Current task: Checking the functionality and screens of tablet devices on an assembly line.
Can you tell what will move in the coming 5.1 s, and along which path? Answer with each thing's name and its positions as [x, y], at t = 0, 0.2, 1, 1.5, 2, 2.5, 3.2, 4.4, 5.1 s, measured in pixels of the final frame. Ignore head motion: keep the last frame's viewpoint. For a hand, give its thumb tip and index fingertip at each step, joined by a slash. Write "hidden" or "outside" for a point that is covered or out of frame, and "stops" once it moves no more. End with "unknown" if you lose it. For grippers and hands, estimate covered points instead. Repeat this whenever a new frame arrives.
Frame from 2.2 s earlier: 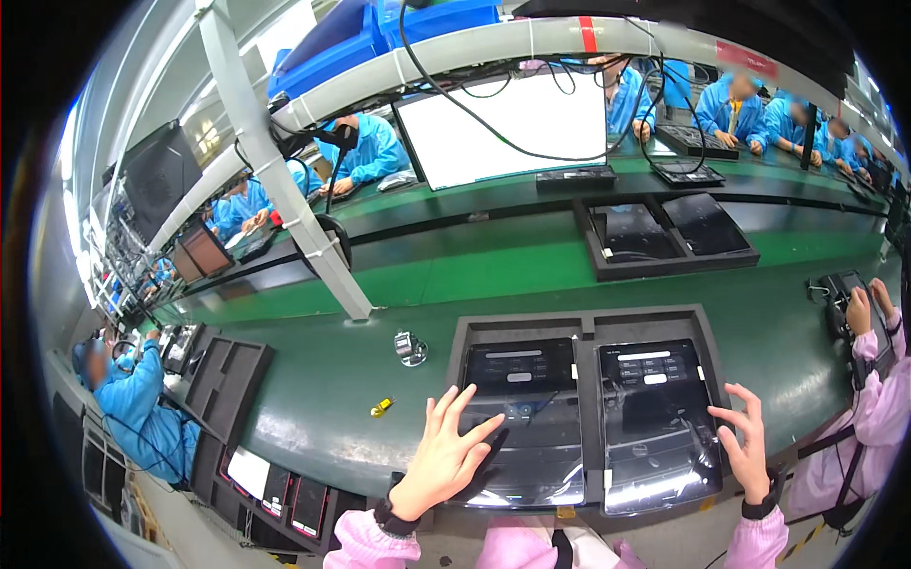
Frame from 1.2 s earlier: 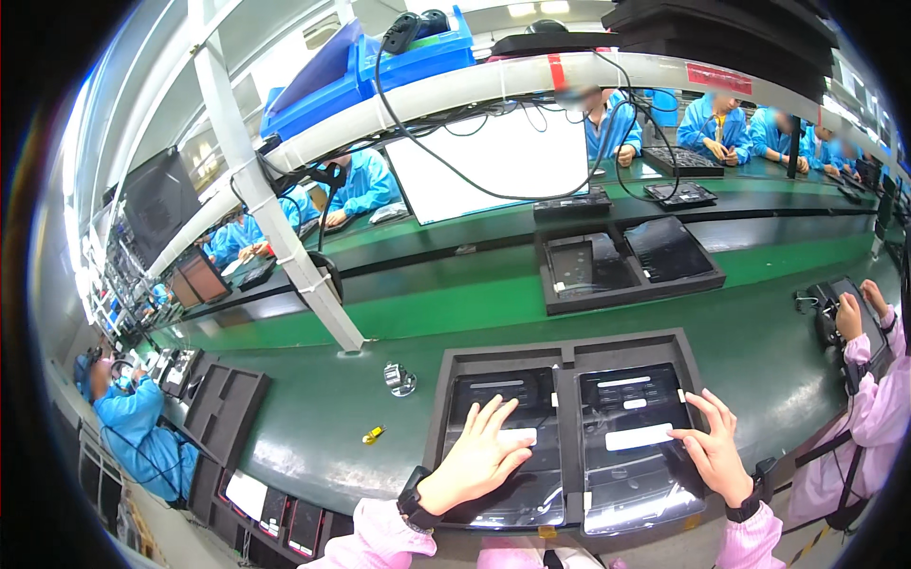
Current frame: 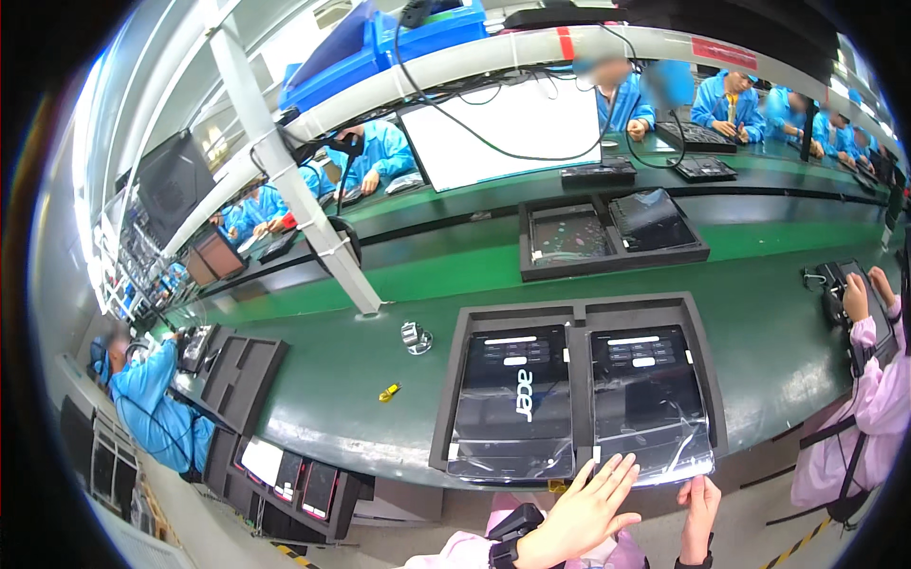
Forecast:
black foam tray: [579, 384] [579, 384] [579, 384] [579, 384] [579, 384] [582, 363] [394, 428] [229, 365] [229, 365]
black foam tray: [611, 230] [611, 230] [611, 230] [611, 230] [611, 230] [611, 230] [611, 230] [611, 230] [502, 249]
black tablet with protective film: [514, 401] [514, 401] [517, 399] [525, 369] [522, 369] [525, 361] [351, 449] [214, 390] [214, 390]
black tablet with protective film: [648, 403] [646, 404] [616, 407] [616, 407] [637, 372] [641, 365] [458, 410] [240, 336] [240, 336]
black tablet with protective film: [567, 233] [567, 233] [567, 233] [567, 233] [567, 233] [567, 233] [567, 233] [567, 233] [468, 262]
black tablet with protective film: [651, 220] [651, 220] [651, 220] [651, 220] [651, 220] [651, 220] [651, 220] [651, 220] [539, 227]
small yellow USB dongle: [558, 486] [558, 486] [549, 506] [721, 403] [731, 380] [738, 382] hidden hidden hidden
small yellow USB dongle: [696, 482] [684, 505] hidden hidden hidden hidden hidden hidden hidden
left hand: [637, 516]/[633, 466] [638, 512]/[633, 464] [534, 486]/[538, 450] [540, 433]/[537, 405] [667, 450]/[680, 413] [484, 396]/[455, 380] [321, 504]/[340, 494] [315, 335]/[330, 332] [417, 252]/[415, 283]
right hand: [700, 475]/[682, 493] [685, 505]/[669, 507] [564, 522]/[550, 527] [724, 412]/[711, 417] [735, 389]/[724, 399] [745, 384]/[733, 394] [668, 346]/[656, 363] [635, 240]/[627, 251] [625, 240]/[621, 249]

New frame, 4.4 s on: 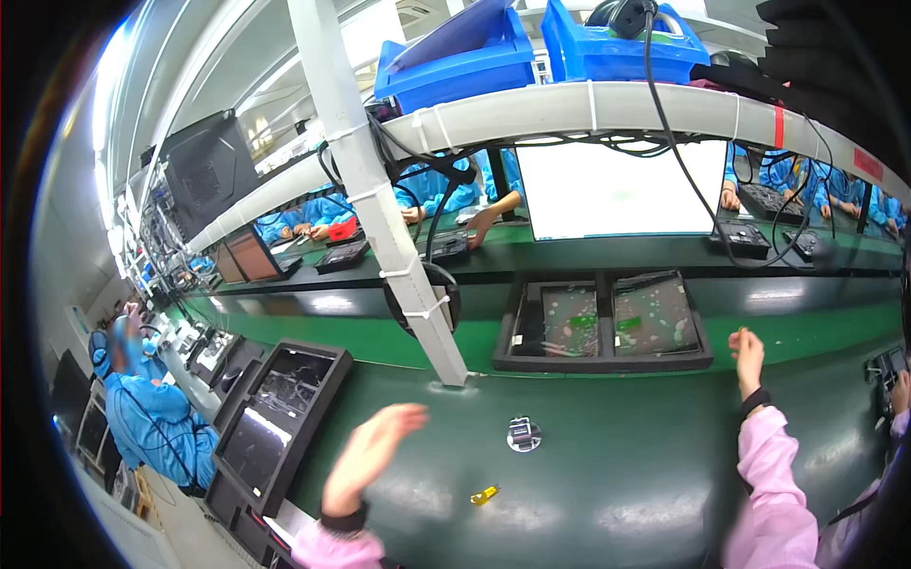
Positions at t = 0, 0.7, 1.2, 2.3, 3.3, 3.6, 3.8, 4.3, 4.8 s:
black foam tray: [604, 321] [617, 326] [722, 426] [734, 448] stops
black tablet with protective film: [555, 319] [570, 324] [675, 434] [680, 459] stops
black tablet with protective film: [653, 313] [662, 318] [755, 410] [752, 423] [742, 400] [743, 409] [746, 420] stops
small yellow USB dongle: hidden hidden hidden [808, 441] hidden hidden hidden [804, 418] [798, 454]
left hand: [394, 420]/[409, 411] [515, 314]/[501, 345] [614, 472]/[578, 483] [530, 423]/[549, 399] [715, 449]/[693, 441] [723, 436]/[695, 434] [718, 471]/[688, 470] [731, 440]/[715, 438] [723, 414]/[712, 428]
right hand: [741, 327]/[730, 337] [727, 324]/[720, 331] [814, 421]/[805, 431] [814, 441]/[805, 441] unknown

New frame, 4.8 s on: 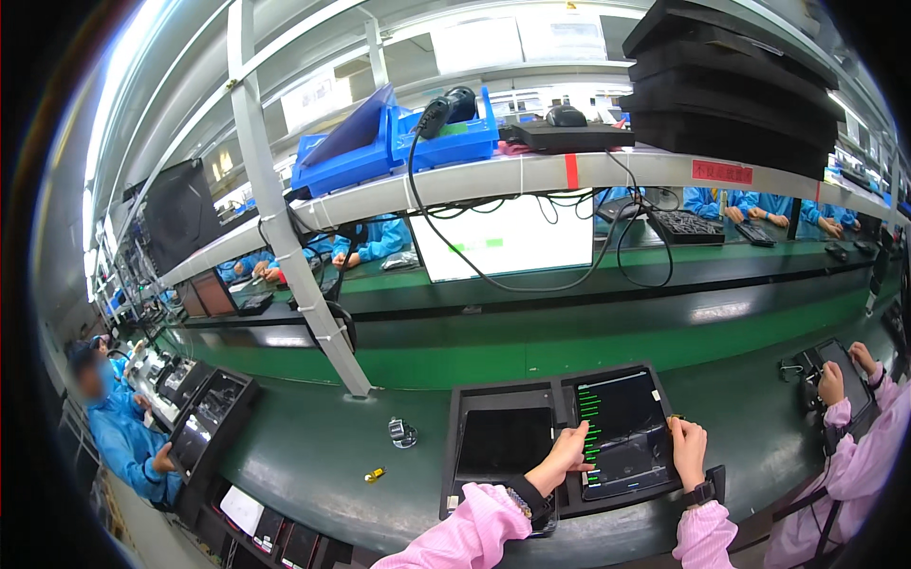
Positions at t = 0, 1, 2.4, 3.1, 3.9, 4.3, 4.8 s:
black tablet with protective film: [503, 455] [503, 455] [504, 480] stops
black tablet with protective film: [623, 432] [625, 461] stops
small yellow USB dongle: [679, 454] [649, 533] [548, 555] [541, 546] [546, 543] stops
left hand: [586, 420]/[586, 434] [529, 549]/[539, 552] [531, 447]/[538, 418] outside [541, 550]/[542, 524] stops
right hand: [675, 419]/[672, 423] [646, 541]/[630, 553] [546, 562]/[531, 566] [542, 556]/[525, 558] [548, 545]/[535, 547] [564, 533]/[554, 535] [561, 538]/[560, 539]

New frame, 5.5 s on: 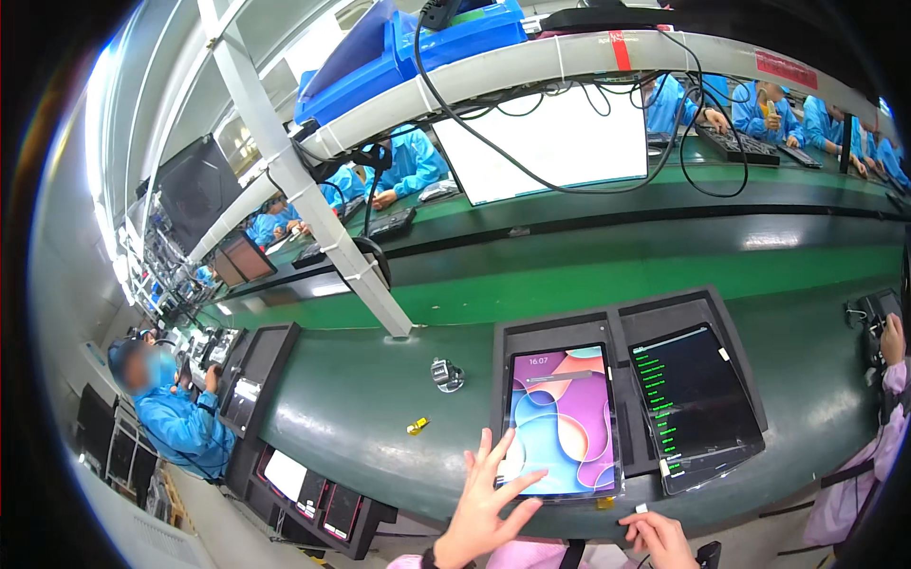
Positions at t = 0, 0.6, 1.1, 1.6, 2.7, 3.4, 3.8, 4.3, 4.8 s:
small yellow USB dongle: [641, 509] [721, 503] [754, 471] [745, 463] hidden [753, 452] [746, 461] stops
left hand: [543, 501]/[542, 470] [490, 482]/[500, 461] [492, 498]/[495, 457] [524, 511]/[534, 467] [747, 468]/[748, 448] [743, 467]/[746, 448] [740, 459]/[737, 438] [677, 477]/[688, 440] [590, 470]/[591, 428]
right hand: [644, 522]/[629, 522] [723, 506]/[709, 521] [757, 479]/[741, 492] [748, 469]/[733, 484] [764, 443]/[757, 450] [752, 452]/[747, 450] [748, 451]/[742, 450] [749, 453]/[745, 451] [753, 455]/[751, 450]

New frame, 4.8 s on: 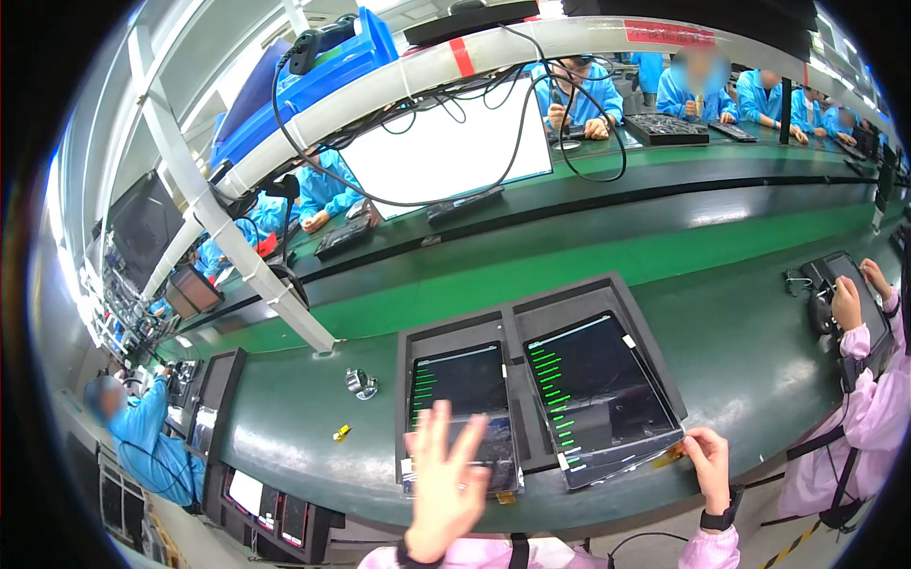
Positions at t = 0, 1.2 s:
small yellow USB dongle: [679, 450] [661, 532]
left hand: [481, 466]/[476, 426] [355, 483]/[369, 476]
right hand: [685, 441]/[682, 436] [708, 408]/[693, 418]

